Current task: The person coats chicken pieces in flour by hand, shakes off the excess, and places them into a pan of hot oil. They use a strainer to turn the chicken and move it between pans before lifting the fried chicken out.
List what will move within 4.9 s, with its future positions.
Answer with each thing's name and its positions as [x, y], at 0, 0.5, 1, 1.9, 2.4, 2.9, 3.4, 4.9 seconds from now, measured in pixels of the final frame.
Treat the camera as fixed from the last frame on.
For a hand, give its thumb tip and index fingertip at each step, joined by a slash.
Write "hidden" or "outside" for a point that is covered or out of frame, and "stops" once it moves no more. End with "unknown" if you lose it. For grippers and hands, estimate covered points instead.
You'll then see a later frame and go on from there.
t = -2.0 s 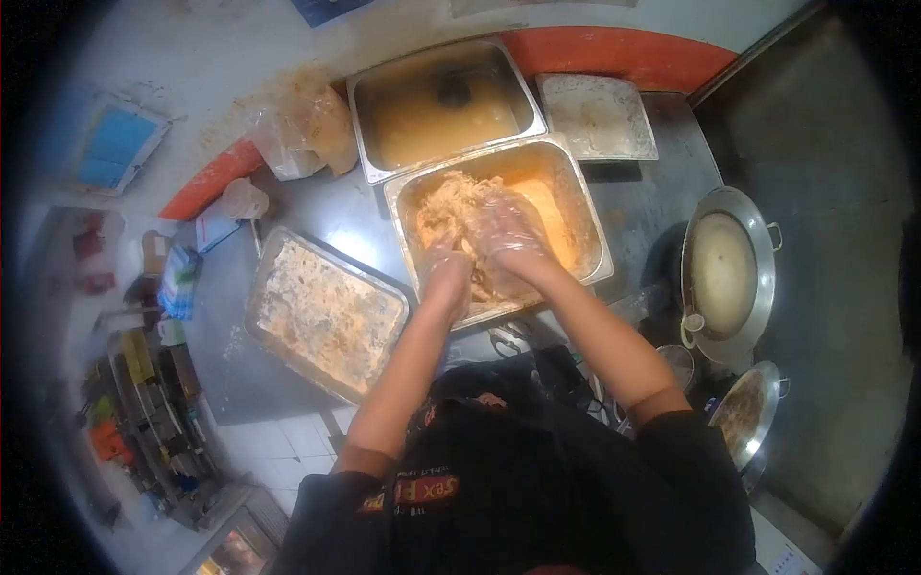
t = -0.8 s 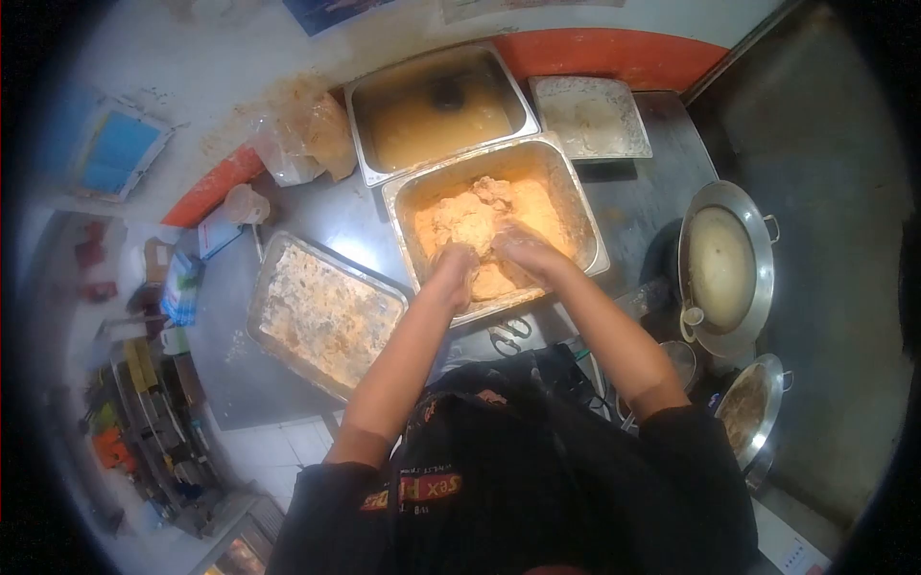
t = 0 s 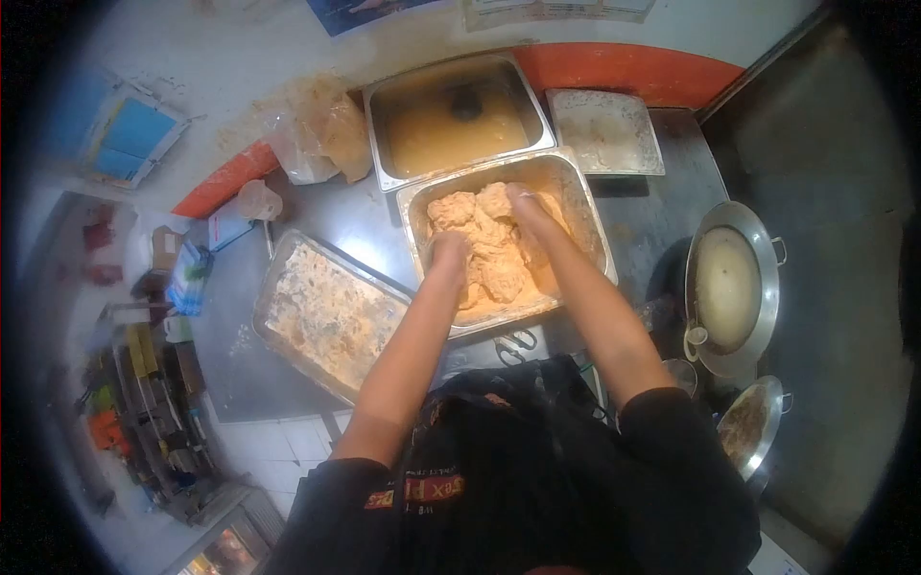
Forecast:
left hand: [464, 233]/[468, 230] [467, 270]/[468, 262] [467, 261]/[462, 243] [475, 237]/[480, 225] [490, 263]/[489, 260] [471, 259]/[461, 240] [481, 257]/[480, 249] [481, 253]/[460, 230]
right hand: [511, 186]/[502, 194] [528, 228]/[529, 215] [494, 234]/[510, 212] [510, 205]/[514, 194] [501, 248]/[507, 236] [537, 208]/[541, 211] [494, 218]/[502, 210] [502, 227]/[506, 209]

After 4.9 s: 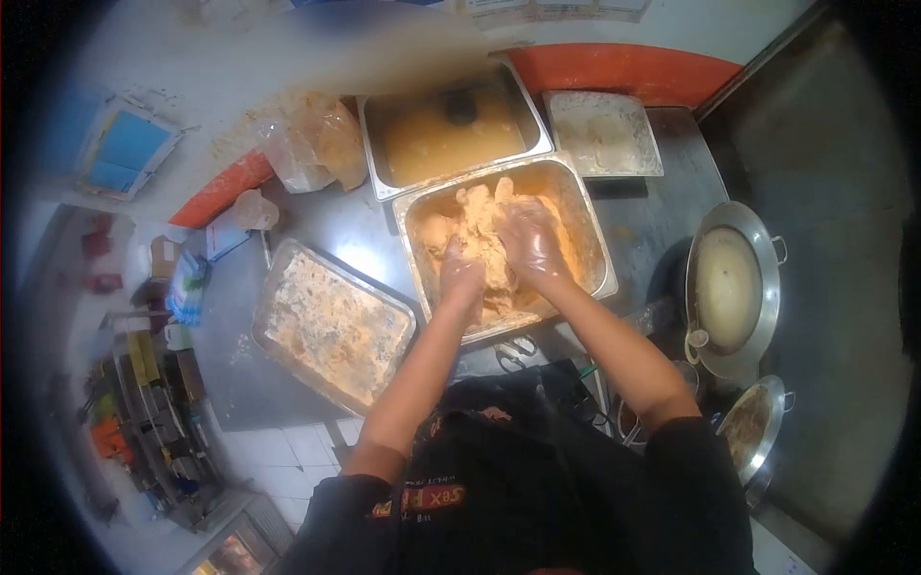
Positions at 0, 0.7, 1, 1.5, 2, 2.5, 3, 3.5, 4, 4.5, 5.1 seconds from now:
heap of flour-coated chicken pieces: [482, 233] [485, 232] [488, 244] [466, 237] [483, 242] [495, 249] [473, 228] [481, 245] [483, 246] [472, 239] [482, 240]
left hand: [479, 262]/[457, 238] [483, 251]/[482, 243] [477, 275]/[475, 265] [450, 248]/[450, 242] [472, 267]/[474, 266] [466, 263]/[471, 263] [491, 261]/[488, 241] [462, 239]/[468, 238] [464, 256]/[463, 254] [480, 246]/[483, 243] [490, 273]/[475, 262]
right hand: [500, 235]/[504, 217] [514, 250]/[513, 237] [528, 210]/[532, 206] [469, 220]/[482, 214] [495, 259]/[492, 271] [523, 220]/[532, 219] [495, 243]/[500, 244] [498, 212]/[498, 215] [529, 242]/[523, 239] [485, 232]/[488, 217] [512, 267]/[512, 276]

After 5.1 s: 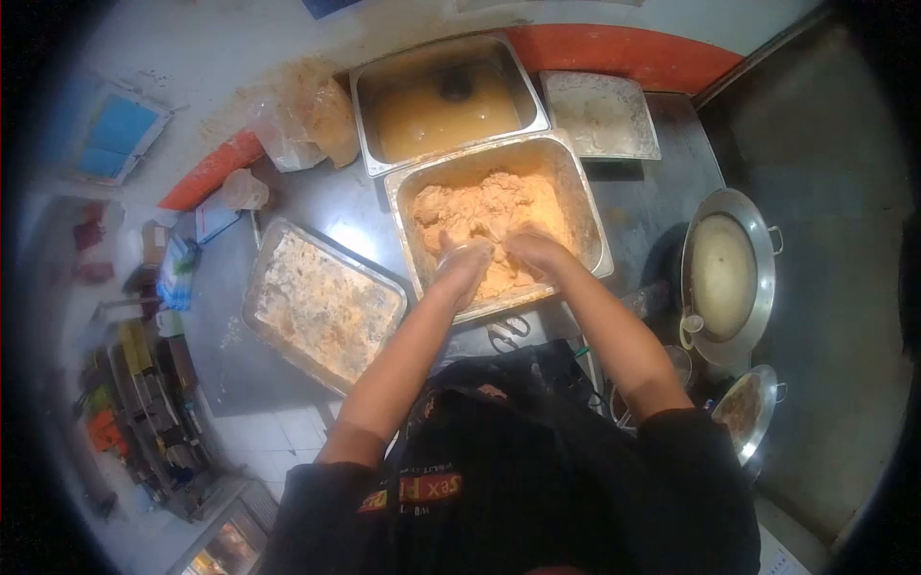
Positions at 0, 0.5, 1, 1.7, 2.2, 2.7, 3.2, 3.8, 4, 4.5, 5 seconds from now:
heap of flour-coated chicken pieces: [475, 218] [477, 219] [473, 221] [478, 218] [483, 226] [482, 230] [486, 231] [477, 223] [486, 229] [452, 215] [479, 220]
left hand: [484, 251]/[467, 240] [466, 239]/[477, 244] [466, 231]/[471, 232] [498, 239]/[498, 230] [457, 254]/[455, 242] [463, 204]/[462, 189] [471, 242]/[463, 226] [453, 250]/[454, 242] [467, 246]/[466, 244] [463, 223]/[471, 212] [473, 230]/[488, 222]
right hand: [505, 246]/[506, 255] [527, 189]/[525, 191] [499, 206]/[498, 212] [492, 212]/[501, 223] [523, 182]/[528, 180] [484, 178]/[481, 188] [518, 225]/[523, 228] [513, 230]/[511, 204] [518, 192]/[522, 186] [464, 205]/[471, 209] [496, 235]/[489, 237]

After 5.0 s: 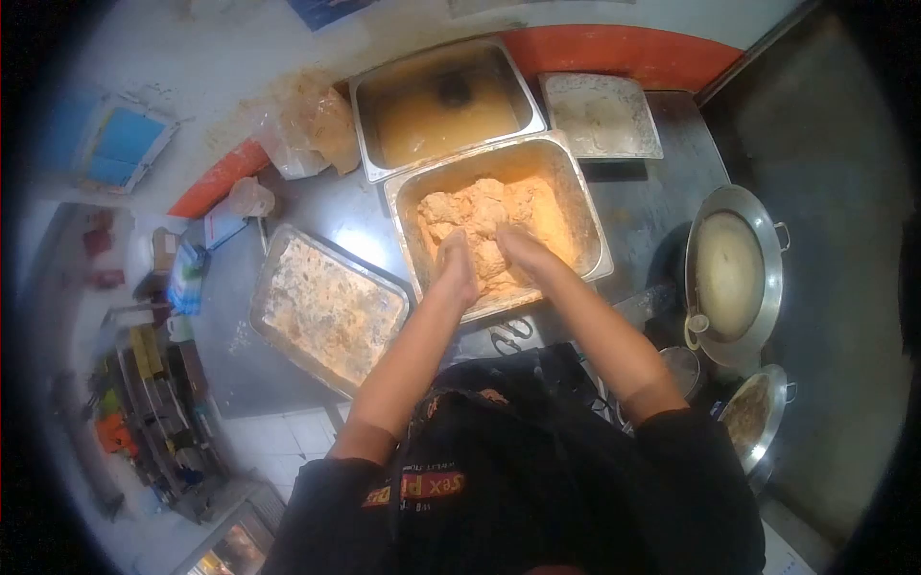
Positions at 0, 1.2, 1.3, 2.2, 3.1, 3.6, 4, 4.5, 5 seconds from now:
heap of flour-coated chicken pieces: [478, 223] [484, 224] [484, 228] [486, 233] [480, 225] [488, 225] [479, 220] [495, 231] [492, 240]
left hand: [472, 233]/[487, 224] [445, 238]/[458, 230] [443, 220]/[454, 213] [480, 229]/[463, 215] [459, 209]/[466, 205] [458, 225]/[454, 220] [475, 213]/[481, 213] [472, 217]/[477, 217] [478, 243]/[478, 246]
right hand: [494, 237]/[489, 239] [517, 183]/[520, 191] [503, 177]/[503, 186] [517, 223]/[518, 228] [486, 188]/[490, 196] [526, 202]/[529, 201] [480, 219]/[481, 227] [517, 187]/[515, 188] [534, 218]/[538, 227]

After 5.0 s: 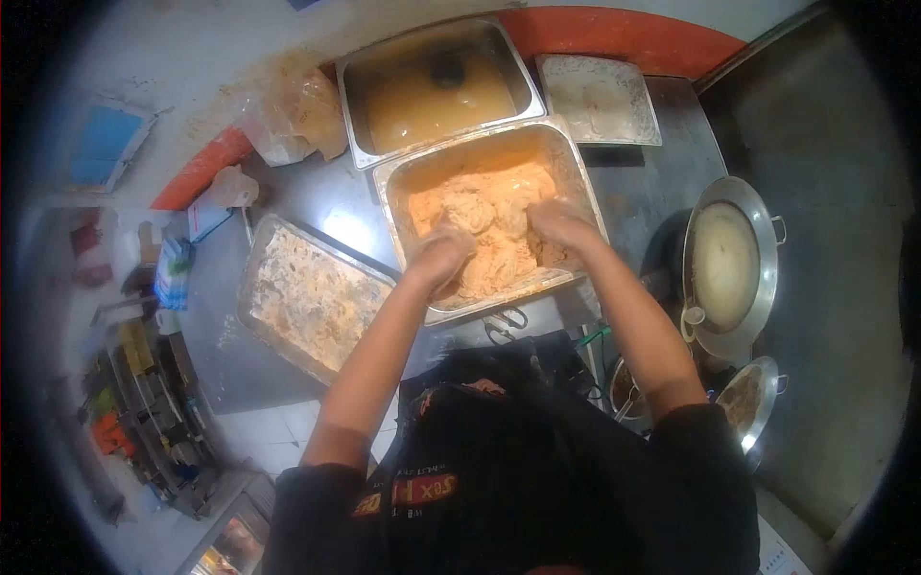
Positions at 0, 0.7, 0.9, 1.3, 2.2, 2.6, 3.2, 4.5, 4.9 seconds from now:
heap of flour-coated chicken pieces: [488, 230] [483, 210] [481, 216] [459, 203] [474, 207] [475, 218] [478, 220] [460, 217] [478, 220]
left hand: [474, 235]/[473, 237] [453, 226]/[441, 200] [450, 204]/[453, 199] [440, 199]/[462, 195] [455, 222]/[460, 221] [438, 196]/[447, 200] [441, 236]/[453, 233] [439, 218]/[447, 211] [458, 240]/[451, 233]
right hand: [532, 207]/[535, 216] [543, 189]/[540, 193] [506, 165]/[509, 171] [474, 198]/[479, 194] [506, 190]/[497, 189] [497, 165]/[500, 165] [519, 209]/[525, 209] [468, 197]/[476, 185] [512, 205]/[505, 192]

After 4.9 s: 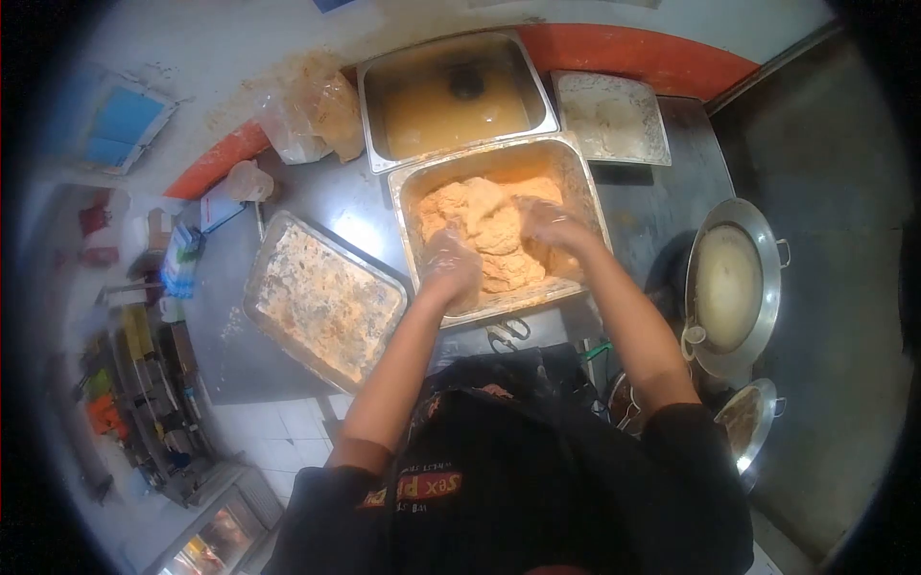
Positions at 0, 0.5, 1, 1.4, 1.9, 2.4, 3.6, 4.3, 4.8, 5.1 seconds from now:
heap of flour-coated chicken pieces: [488, 230] [479, 231] [497, 231] [495, 254] stops
flour-coated chicken piece: hidden hidden hidden [479, 191] [452, 204] [475, 197] [435, 232] [491, 195] [477, 202] [452, 213]
flour-coated chicken piece: hidden hidden hidden [513, 184] [560, 217] [554, 206] [555, 233] [537, 194] stops
left hand: [467, 248]/[460, 241] [468, 227]/[462, 219] [465, 220]/[460, 201] [502, 207]/[494, 193] [456, 208]/[455, 182] [471, 220]/[478, 188] [448, 250]/[444, 230] [496, 212]/[489, 200] [499, 209]/[497, 197] [460, 208]/[458, 202]
right hand: [522, 217]/[515, 204] [479, 203]/[486, 179] [528, 214]/[541, 203] [512, 192]/[526, 193] [560, 212]/[563, 203] [553, 216]/[557, 200] [548, 224]/[562, 211] [538, 201]/[538, 214] [537, 197]/[535, 203] [534, 210]/[537, 214]

